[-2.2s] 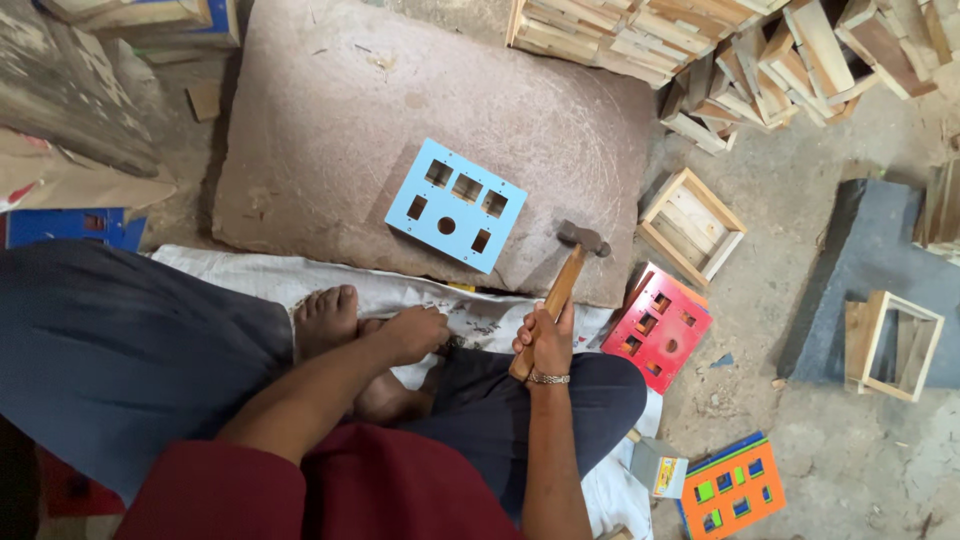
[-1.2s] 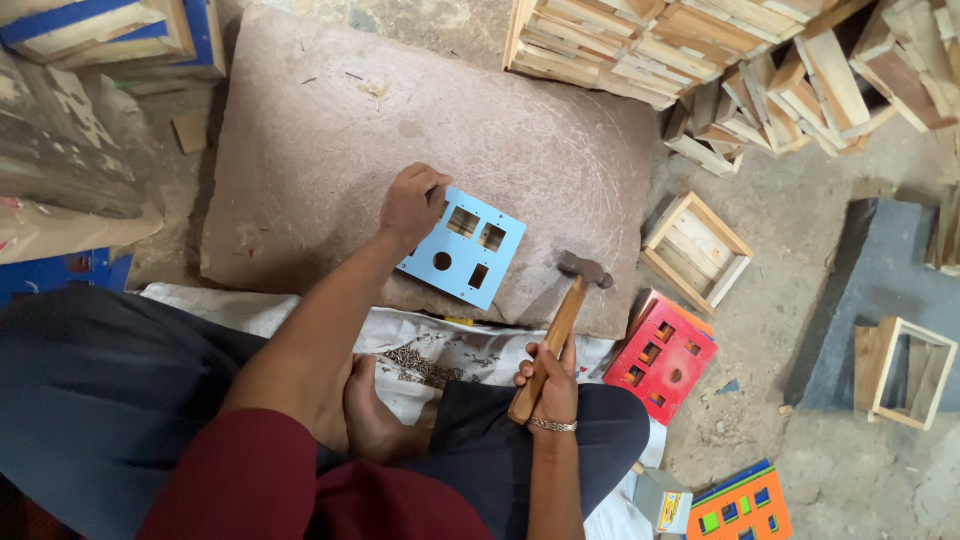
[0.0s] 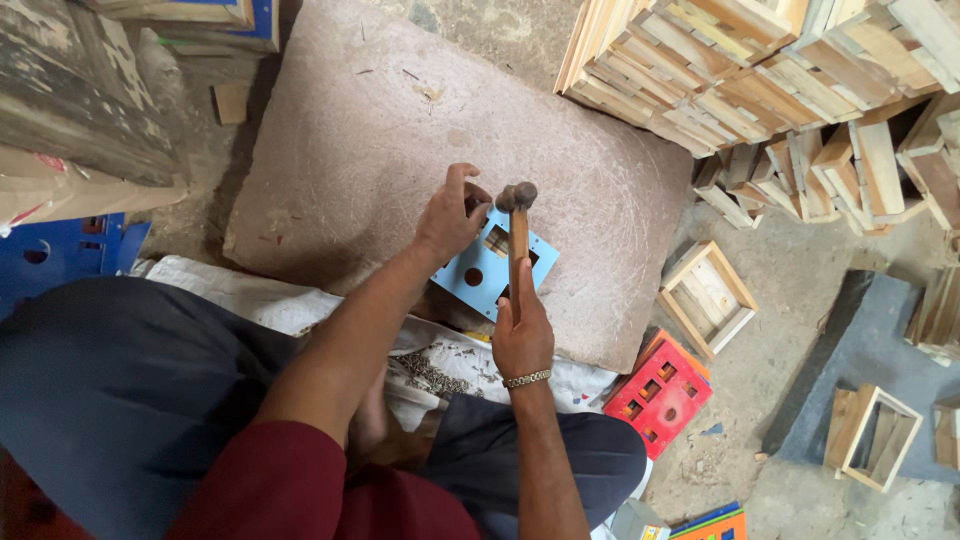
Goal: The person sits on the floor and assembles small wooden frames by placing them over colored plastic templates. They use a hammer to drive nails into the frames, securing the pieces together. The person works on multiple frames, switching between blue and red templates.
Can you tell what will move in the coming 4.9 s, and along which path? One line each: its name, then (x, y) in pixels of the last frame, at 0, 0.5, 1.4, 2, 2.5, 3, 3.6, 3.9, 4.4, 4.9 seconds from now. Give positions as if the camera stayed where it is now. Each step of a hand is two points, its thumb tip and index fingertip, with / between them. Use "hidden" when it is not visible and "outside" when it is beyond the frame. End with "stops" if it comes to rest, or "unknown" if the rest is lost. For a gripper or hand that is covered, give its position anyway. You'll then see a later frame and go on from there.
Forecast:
wooden-handled hammer: (519, 247) (518, 246) (608, 235) (525, 240) (507, 243) (544, 357) (559, 351) (563, 297) (548, 356) (552, 355)
wooden box with light blue plate: (494, 266) (493, 265) (496, 258) (495, 257) (493, 262) (493, 259) (505, 253) (501, 264) (474, 222) (476, 266)
left hand: (485, 207)/(473, 174) (485, 204)/(472, 170) (470, 199)/(465, 179) (468, 201)/(464, 179) (467, 203)/(462, 182) (468, 245)/(441, 213) (506, 259)/(506, 212) (507, 268)/(509, 223) (451, 228)/(443, 232) (414, 290)/(451, 284)
right hand: (502, 301)/(530, 257) (506, 300)/(531, 257) (551, 296)/(590, 271) (497, 290)/(520, 253) (490, 306)/(514, 265) (509, 384)/(557, 355) (520, 403)/(571, 368) (533, 378)/(574, 327) (519, 349)/(548, 328) (523, 343)/(545, 326)

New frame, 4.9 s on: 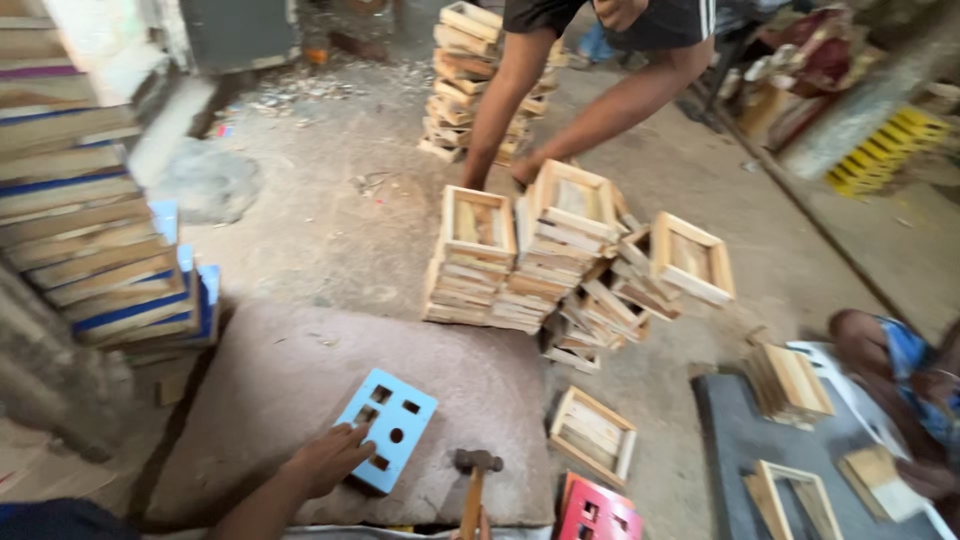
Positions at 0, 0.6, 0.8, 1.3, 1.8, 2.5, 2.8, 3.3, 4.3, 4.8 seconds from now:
wooden-handled hammer: (474, 495) hidden hidden hidden hidden (488, 458) (491, 456) (467, 472) (464, 470) (463, 415)
wooden box with light blue plate: (384, 429) (426, 407) (441, 194) hidden hidden hidden hidden hidden hidden hidden
open wooden box frame: (477, 224) (477, 224) (477, 224) (477, 224) (477, 224) (477, 224) (492, 226) (345, 405) (395, 395) (395, 393)
left hand: (338, 463)/(367, 448) (405, 429)/(423, 404) (404, 244)/(447, 228) outside outside (462, 244)/(476, 218) (482, 266)/(480, 253) (403, 431)/(388, 419) (378, 393)/(379, 383) (380, 393)/(380, 387)
right hand: (444, 490)/(462, 474) (423, 415)/(436, 399) (425, 355)/(440, 338) (621, 84)/(670, 44) (428, 330)/(441, 317) (472, 428)/(472, 428) (465, 432)/(464, 433) (449, 482)/(446, 480) (445, 488)/(453, 489) (446, 459)/(465, 446)

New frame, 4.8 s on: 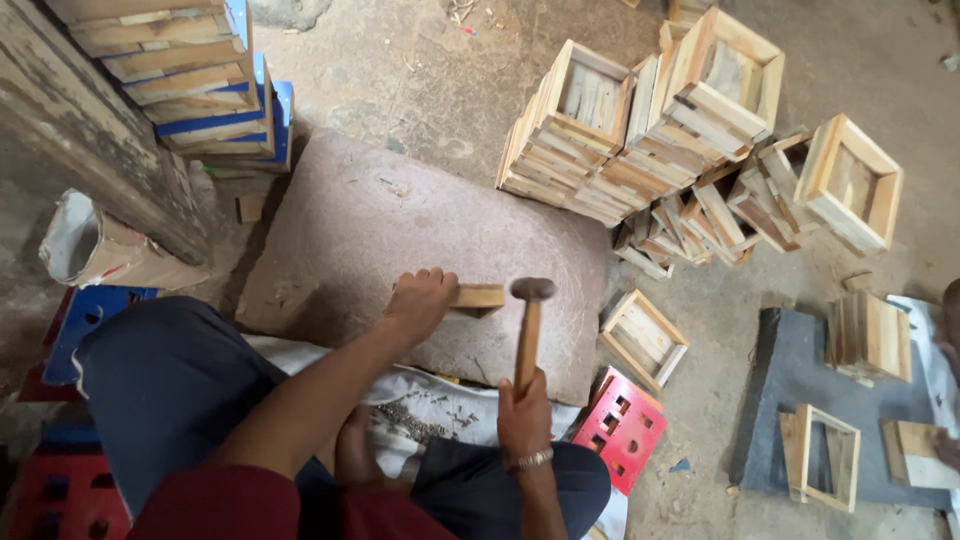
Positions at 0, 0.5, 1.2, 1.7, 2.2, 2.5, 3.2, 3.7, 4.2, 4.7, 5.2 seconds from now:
wooden-handled hammer: (528, 339) (499, 406) (493, 339) (549, 388) stops
open wooden box frame: (461, 297) (451, 298) (506, 308) (455, 317) (466, 317) (476, 327) (454, 321) (456, 329) stops
red plastic plate with cutouts: (619, 432) (619, 432) (619, 432) (619, 432) (619, 432) (628, 433) (476, 321) (455, 320) stops
left hand: (446, 297)/(446, 290) (421, 303)/(399, 267) (465, 310)/(454, 298) (440, 306)/(420, 289) (451, 358)/(469, 351) (459, 372)/(474, 360) (412, 305)/(413, 304) (413, 312)/(420, 298) (417, 310)/(423, 297) (424, 287)/(426, 275) (425, 287)/(428, 273)
right hand: (502, 380)/(524, 372) (474, 442)/(480, 438) (472, 377)/(478, 377) (527, 390)/(527, 395) (599, 409)/(608, 418) (608, 415)/(618, 428) (479, 364)/(492, 353) (469, 374)/(490, 337) (481, 374)/(491, 350) (477, 375)/(484, 355) (476, 373)/(484, 353)

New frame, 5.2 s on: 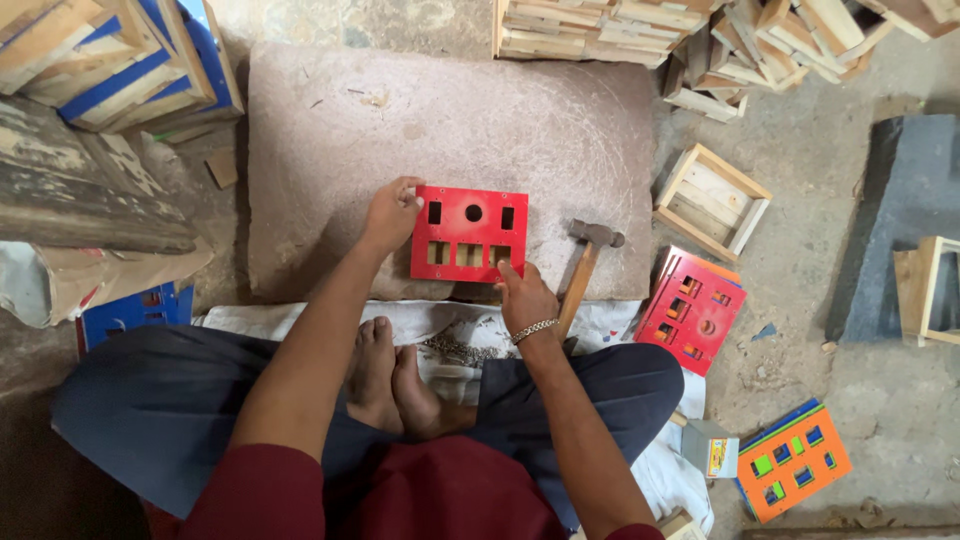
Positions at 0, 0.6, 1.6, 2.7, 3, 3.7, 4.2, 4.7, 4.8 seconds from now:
left hand: (422, 202)/(422, 184) (420, 226)/(418, 227) (460, 342)/(461, 336) (466, 333)/(466, 335) (482, 319)/(485, 316) (499, 183)/(502, 177) stops
right hand: (498, 286)/(502, 263) (488, 287)/(515, 237) (538, 318)/(589, 288) (549, 304)/(571, 290) (548, 304)/(568, 290) (558, 302)/(570, 289) (532, 296)/(569, 264) (510, 275)/(507, 254) (509, 276)/(507, 253)

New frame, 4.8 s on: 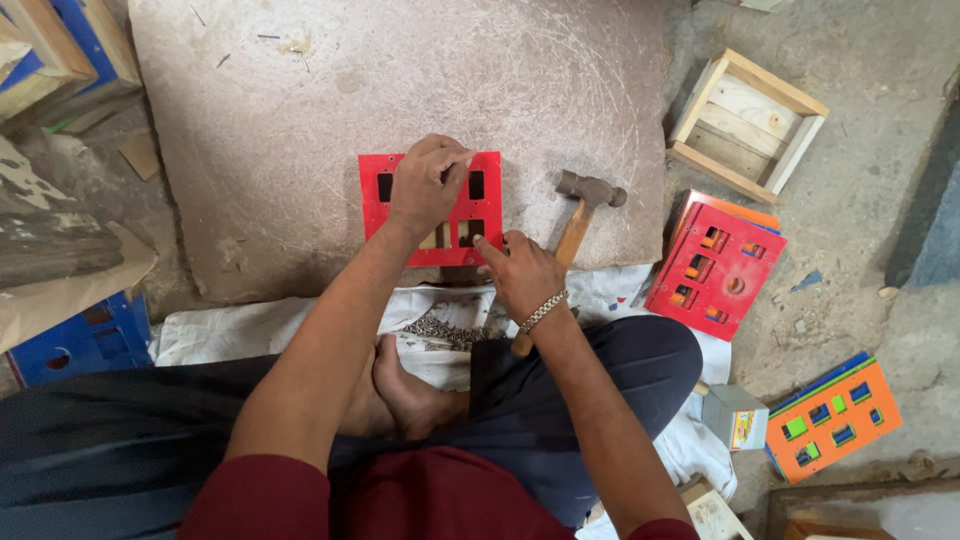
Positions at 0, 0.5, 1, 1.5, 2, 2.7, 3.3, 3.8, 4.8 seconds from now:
wooden-handled hammer: (569, 243) (569, 243) (569, 243) (569, 243) (529, 221) (505, 192) (672, 223) (529, 224) (547, 258)
left hand: (466, 160)/(472, 154) (467, 162)/(474, 152) (467, 162)/(472, 152) (462, 159)/(466, 152) (459, 161)/(440, 106) (458, 158)/(434, 102) (445, 155)/(432, 114) (446, 157)/(433, 124) (444, 157)/(435, 126)
right hand: (483, 267)/(479, 240) (481, 266)/(482, 245) (482, 265)/(480, 241) (532, 274)/(572, 256) (514, 267)/(549, 222) (500, 248)/(515, 202) (572, 274)/(612, 240) (511, 270)/(534, 232) (532, 284)/(565, 244)

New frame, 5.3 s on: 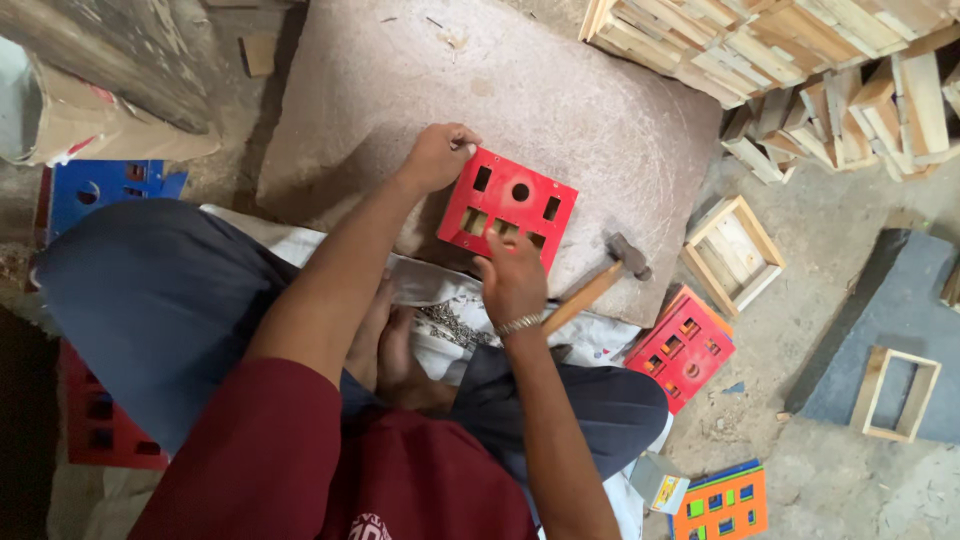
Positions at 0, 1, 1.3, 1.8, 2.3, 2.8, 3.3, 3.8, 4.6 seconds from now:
wooden-handled hammer: (590, 291) (590, 291) (585, 304) (594, 301) (619, 297) (606, 283) (541, 191) (544, 191) (569, 239)
left hand: (473, 148)/(478, 143) (452, 329)/(454, 321) (447, 316)/(446, 312) (508, 251)/(505, 249) (508, 152)/(515, 148) (509, 158)/(514, 158) (504, 156)/(503, 107) (504, 154)/(500, 103) (509, 150)/(511, 147)
right hand: (479, 260)/(493, 233) (551, 322)/(590, 315) (542, 312)/(568, 311) (548, 310)/(573, 307) (588, 313)/(586, 305) (562, 318)/(586, 302) (523, 255)/(551, 218) (527, 253)/(553, 214) (539, 293)/(572, 263)

